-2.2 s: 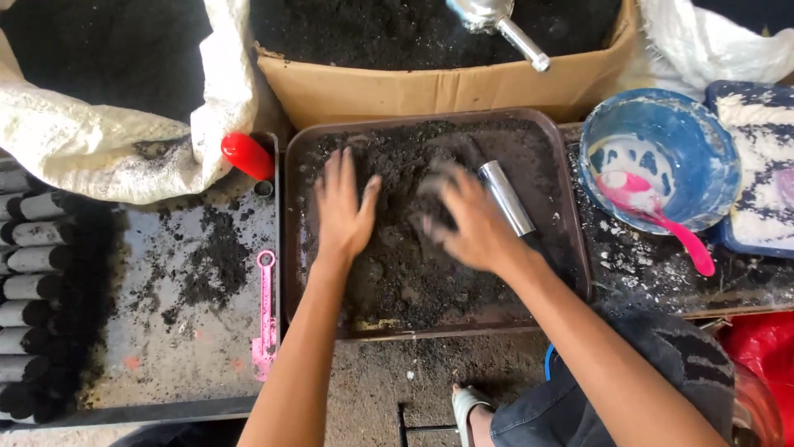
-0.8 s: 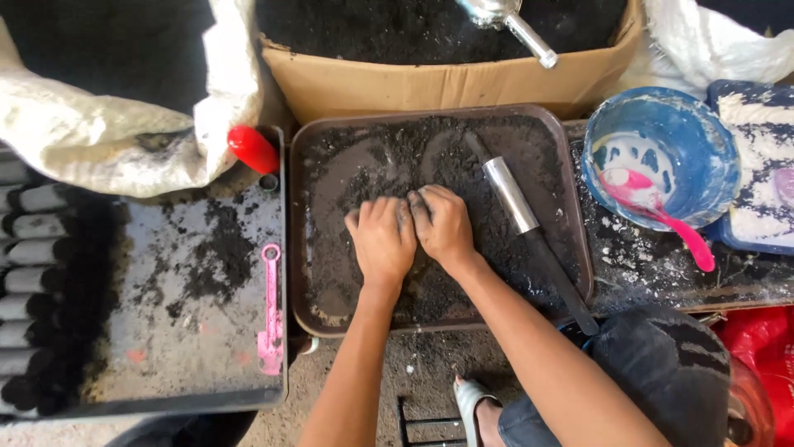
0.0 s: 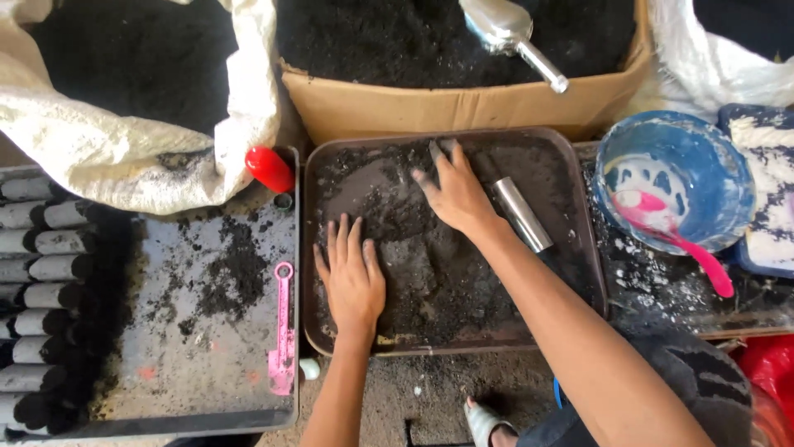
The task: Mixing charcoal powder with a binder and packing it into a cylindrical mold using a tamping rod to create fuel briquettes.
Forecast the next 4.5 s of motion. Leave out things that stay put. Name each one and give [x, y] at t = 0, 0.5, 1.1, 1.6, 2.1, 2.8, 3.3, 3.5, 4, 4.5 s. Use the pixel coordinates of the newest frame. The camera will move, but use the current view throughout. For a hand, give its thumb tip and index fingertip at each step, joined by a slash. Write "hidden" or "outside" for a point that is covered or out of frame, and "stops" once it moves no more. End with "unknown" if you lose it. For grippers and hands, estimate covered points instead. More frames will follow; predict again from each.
damp black charcoal mixture: [409, 248] [414, 252] [407, 252] [411, 250] [410, 236] stops
left hand: [370, 243]/[360, 218] [373, 244]/[364, 222] [357, 244]/[354, 225] [357, 247]/[356, 229] [344, 249]/[346, 227] [354, 248]/[355, 228] [354, 239]/[353, 225] stops
right hand: [418, 176]/[435, 154] [400, 237]/[409, 243] [367, 221]/[376, 219] [378, 240]/[382, 214] [366, 240]/[370, 213] [378, 198]/[367, 179] [432, 196]/[437, 190] [411, 211]/[418, 193] [393, 226]/[386, 206] [411, 223]/[406, 213]

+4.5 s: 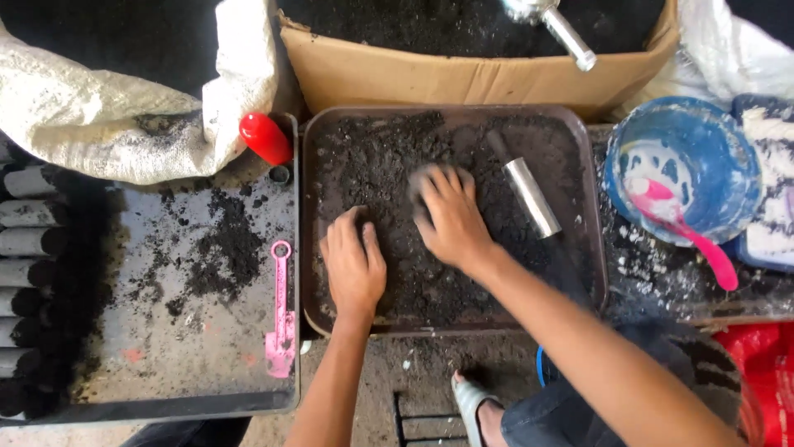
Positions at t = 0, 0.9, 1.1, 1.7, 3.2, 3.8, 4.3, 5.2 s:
left hand: [365, 226]/[363, 209] [370, 229]/[363, 212] [366, 229]/[365, 213] [371, 230]/[365, 213] [381, 224]/[362, 196] [365, 152]/[332, 131] [379, 145]/[378, 133] [404, 130]/[390, 112]
right hand: [418, 208]/[413, 197] [412, 177]/[399, 170] [414, 205]/[409, 194] [411, 223]/[397, 221] [416, 223]/[419, 208] [477, 244]/[486, 203] [472, 241]/[480, 214] [474, 239]/[481, 213]

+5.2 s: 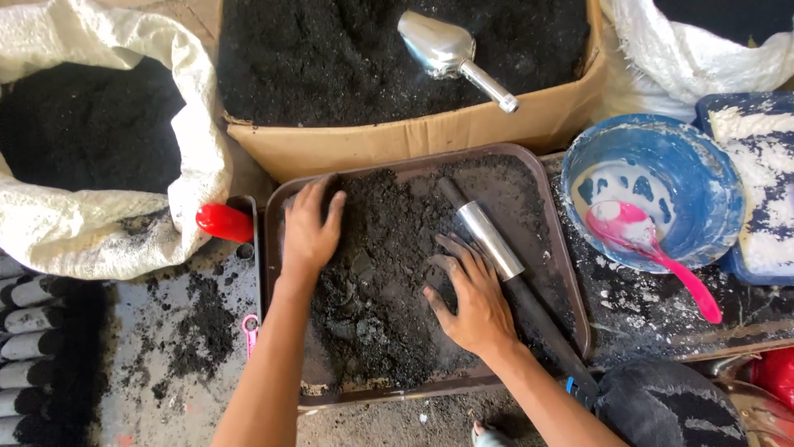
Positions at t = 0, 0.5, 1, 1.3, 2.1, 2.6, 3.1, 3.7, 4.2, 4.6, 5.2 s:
damp black charcoal mixture: [378, 273] [387, 268] [382, 271] [379, 272] [383, 260] [391, 259] [387, 260] [384, 239] [375, 239] [380, 241] [385, 235]
left hand: [343, 193]/[332, 176] [376, 230]/[354, 228] [368, 233]/[352, 230] [350, 317]/[289, 291] [407, 250]/[380, 240] [396, 249]/[376, 238] [447, 353]/[400, 277] [410, 265]/[382, 210] [408, 404]/[379, 293] [456, 362]/[396, 271] [393, 249]/[345, 208]

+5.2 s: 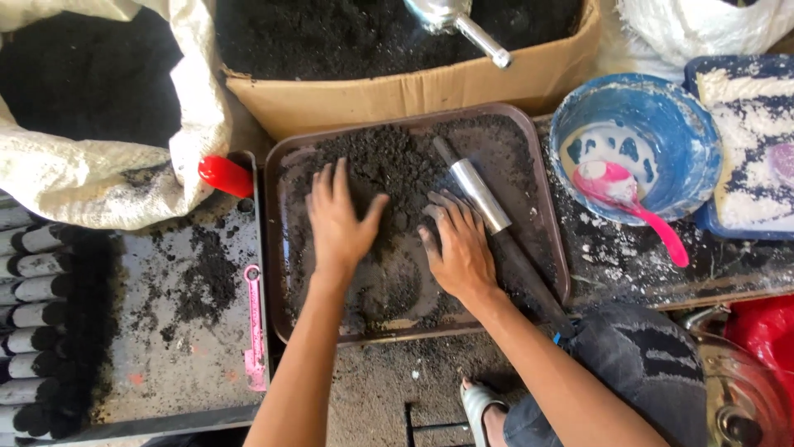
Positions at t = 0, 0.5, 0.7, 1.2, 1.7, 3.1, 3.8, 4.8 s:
damp black charcoal mixture: [378, 186] [381, 184] [378, 187] [363, 197] [369, 194] [379, 199] [377, 203] [380, 216]
left hand: [386, 200]/[340, 159] [383, 182]/[367, 182] [381, 189]/[364, 181] [372, 217]/[344, 176] [384, 186]/[375, 201] [391, 201]/[364, 183] [403, 206]/[367, 173] [399, 234]/[382, 219]

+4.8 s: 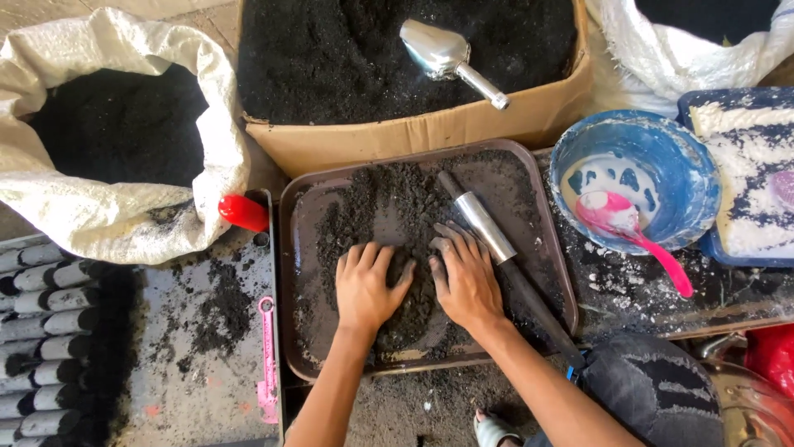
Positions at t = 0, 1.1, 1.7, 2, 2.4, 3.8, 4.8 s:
left hand: [409, 265]/[392, 252] [341, 265]/[315, 235] [411, 262]/[389, 252] [406, 256]/[388, 252] [398, 226]/[389, 194] [414, 199]/[396, 159] [387, 272]/[375, 234]
right hand: [435, 261]/[436, 250] [429, 265]/[435, 254] stops

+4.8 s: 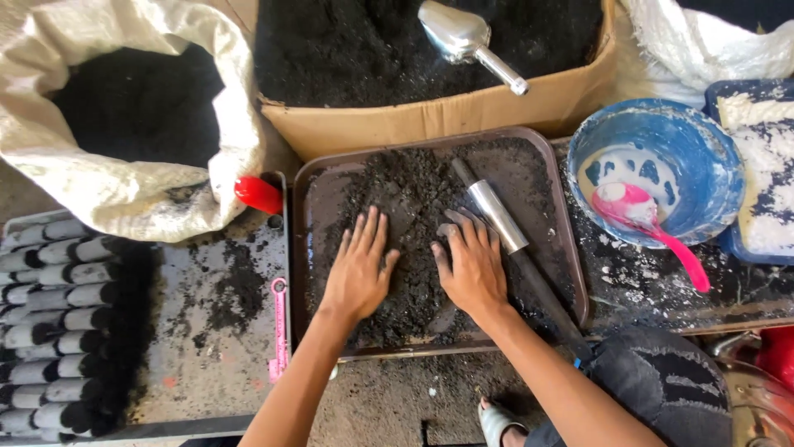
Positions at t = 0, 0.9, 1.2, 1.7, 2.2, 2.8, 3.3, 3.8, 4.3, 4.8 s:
left hand: [400, 255]/[388, 217] [394, 268]/[384, 231] [389, 259]/[382, 232] [387, 249]/[380, 223] [394, 253]/[382, 211] [393, 231]/[386, 210] [375, 210]/[383, 215] [426, 210]/[406, 191] [415, 191]/[415, 193] [373, 264]/[336, 235]

